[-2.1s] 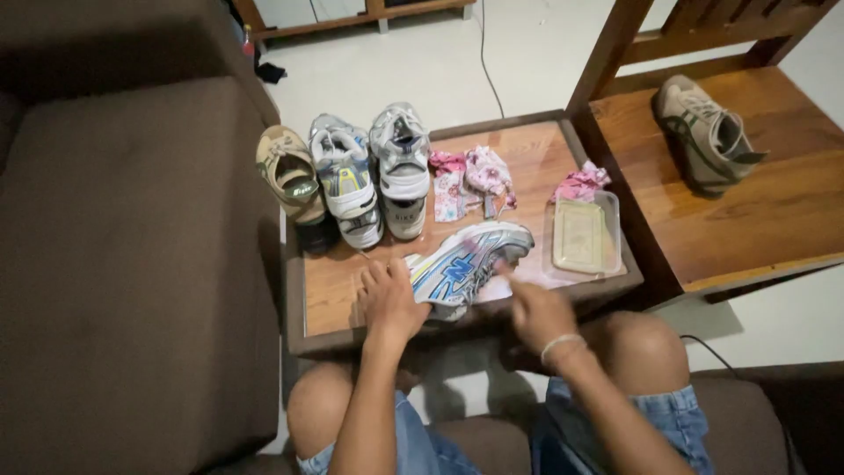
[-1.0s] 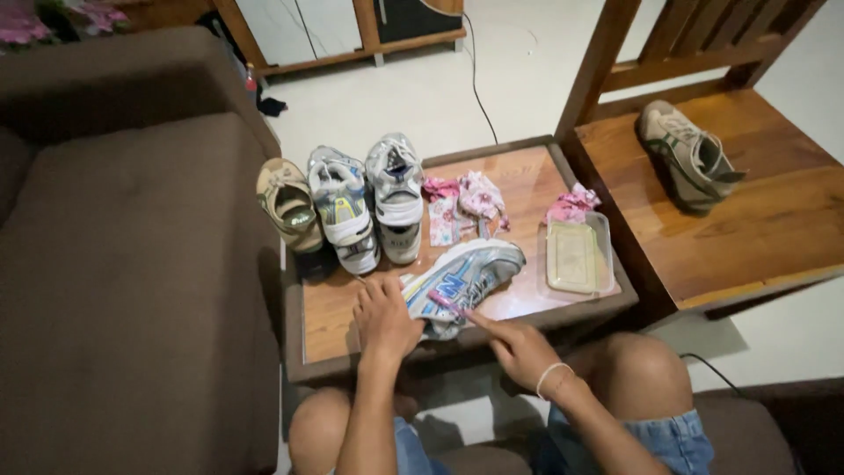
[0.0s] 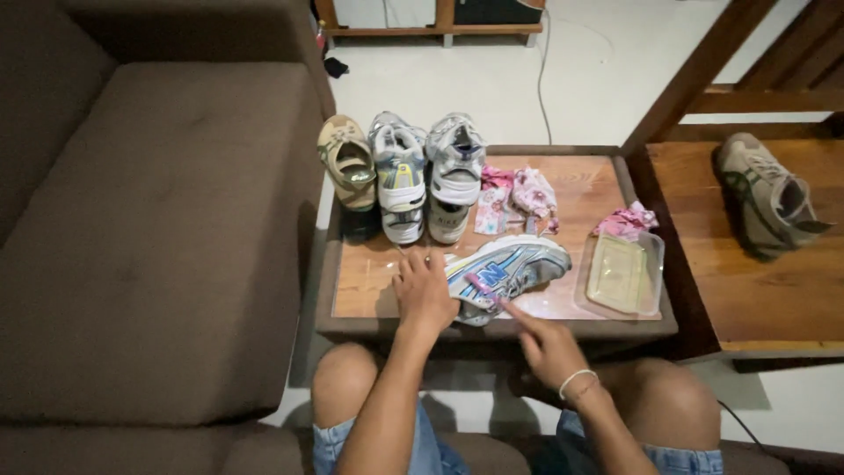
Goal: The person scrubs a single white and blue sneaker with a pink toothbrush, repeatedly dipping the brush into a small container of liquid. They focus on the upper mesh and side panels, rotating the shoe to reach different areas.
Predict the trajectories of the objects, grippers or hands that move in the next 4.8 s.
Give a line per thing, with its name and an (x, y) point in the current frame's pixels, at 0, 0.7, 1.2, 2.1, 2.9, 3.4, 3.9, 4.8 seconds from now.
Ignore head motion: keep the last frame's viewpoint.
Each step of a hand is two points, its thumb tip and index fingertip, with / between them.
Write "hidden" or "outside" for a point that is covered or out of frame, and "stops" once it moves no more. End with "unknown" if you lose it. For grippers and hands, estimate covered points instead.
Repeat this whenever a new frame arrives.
pink toothbrush: (493, 296) (521, 282) (552, 278) (548, 283) (514, 299) (520, 283) (505, 303) (645, 301)
left hand: (451, 299)/(438, 269) (451, 299)/(438, 260) (451, 301)/(438, 272) (456, 305)/(447, 271) (450, 305)/(438, 275) (450, 305)/(437, 276) (450, 300)/(440, 272) (444, 281)/(447, 265)
right hand: (522, 336)/(506, 309) (544, 321)/(526, 286) (560, 316)/(554, 296) (565, 323)/(556, 285) (531, 327)/(519, 307) (535, 326)/(524, 304) (538, 335)/(526, 312) (644, 328)/(644, 302)

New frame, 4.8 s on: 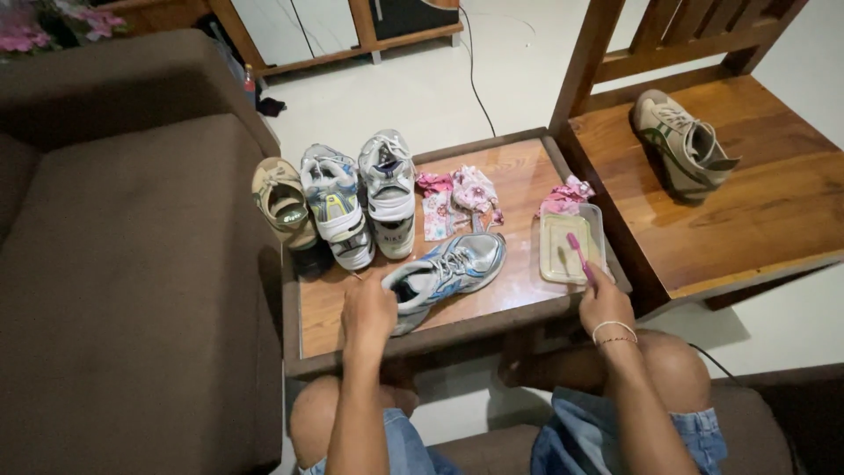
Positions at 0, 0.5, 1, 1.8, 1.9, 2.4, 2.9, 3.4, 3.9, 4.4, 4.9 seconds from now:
white and blue sneaker: (443, 276) (422, 273) (422, 273) (429, 270) (428, 265) (419, 271) (422, 275) (422, 276) (420, 268) stops
pink toothbrush: (584, 263) (450, 271) (457, 266) (474, 268) (495, 263) (481, 273) (466, 277) (418, 302) (432, 267) (415, 296) (509, 251)
right hand: (588, 288)/(585, 263) (467, 297)/(452, 271) (470, 289)/(458, 267) (494, 297)/(480, 272) (513, 287)/(499, 267) (496, 299)/(483, 288) (486, 307)/(479, 294) (448, 329)/(422, 308) (457, 299)/(439, 277) (449, 322)/(426, 303) (529, 290)/(516, 263)

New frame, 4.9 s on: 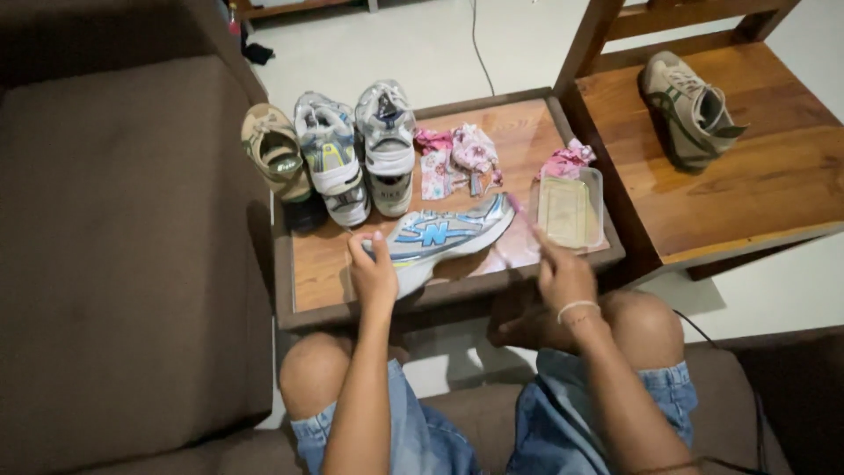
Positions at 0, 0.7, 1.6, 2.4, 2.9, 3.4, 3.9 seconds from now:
pink toothbrush: (527, 222) (440, 265) (421, 277) (495, 239) (496, 253) (508, 231) (575, 215)
left hand: (375, 234)/(371, 236) (374, 239)/(370, 240) (359, 243)/(372, 236) (381, 240)/(372, 240) (379, 244)/(369, 244) stops
right hand: (546, 262)/(535, 234) (472, 298)/(450, 275) (453, 299)/(433, 287) (514, 276)/(505, 262) (526, 287)/(508, 258) (525, 268)/(517, 242) (580, 252)/(577, 223)

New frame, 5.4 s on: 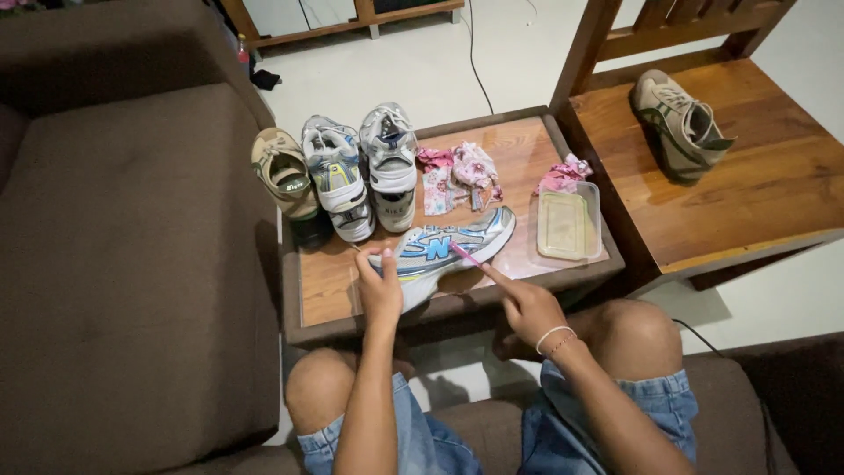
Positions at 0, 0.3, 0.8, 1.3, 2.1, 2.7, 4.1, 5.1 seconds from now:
pink toothbrush: (473, 261) (472, 266) (465, 252) (424, 293) (458, 253) (473, 250) (512, 249) (530, 233)
left hand: (387, 252)/(378, 252) (387, 251)/(377, 250) (383, 253)/(377, 252) (370, 254)/(380, 252) (369, 253)/(382, 250) (370, 253)/(379, 249) (376, 255)/(382, 252) (378, 258)/(383, 255)
right hand: (509, 296)/(488, 268) (491, 300)/(476, 278) (484, 287)/(473, 260) (462, 317)/(441, 304) (484, 288)/(468, 263) (492, 284)/(479, 260) (529, 281)/(517, 263) (546, 271)/(536, 243)

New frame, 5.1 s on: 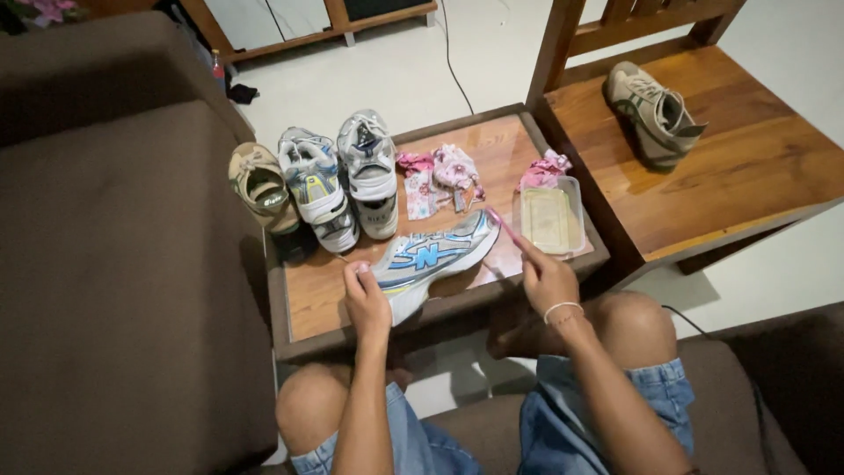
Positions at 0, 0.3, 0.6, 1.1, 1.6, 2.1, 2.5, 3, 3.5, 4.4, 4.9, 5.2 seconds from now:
pink toothbrush: (509, 230) (501, 243) (472, 255) (433, 279) (441, 262) (404, 307) (423, 286) (423, 289) (417, 296) (411, 292) (464, 243) (493, 238)
right hand: (527, 266)/(516, 238) (520, 270)/(506, 249) (490, 285)/(480, 270) (460, 307)/(435, 286) (472, 291)/(450, 270) (443, 321)/(418, 309) (461, 303)/(436, 286) (460, 312)/(433, 293) (455, 314)/(427, 299) (453, 311)/(424, 300) (487, 275)/(474, 250) (513, 270)/(498, 244)

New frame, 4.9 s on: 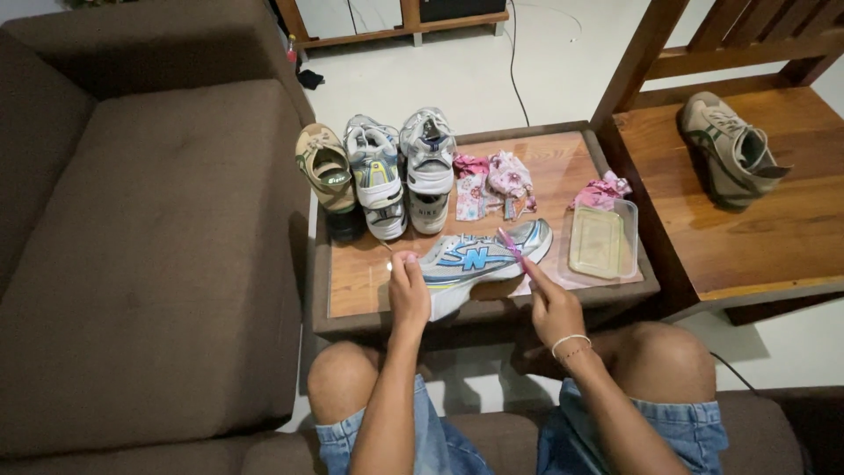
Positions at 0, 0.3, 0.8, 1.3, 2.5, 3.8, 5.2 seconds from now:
white and blue sneaker: (480, 261) (480, 262) (477, 262) (478, 262) (478, 262) (486, 285) (468, 256)
pink toothbrush: (517, 253) (546, 254) (526, 268) (555, 254) (524, 260) (610, 261) (478, 279)
left hand: (408, 256)/(414, 255) (410, 256)/(413, 255) (408, 256)/(412, 254) (409, 256)/(412, 255) (406, 257)/(409, 255) (426, 278)/(424, 259) (422, 287)/(434, 260)
right hand: (535, 290)/(526, 262) (561, 289)/(550, 261) (550, 302)/(536, 273) (565, 287)/(560, 263) (536, 295)/(527, 268) (614, 295)/(613, 268) (502, 310)/(490, 300)

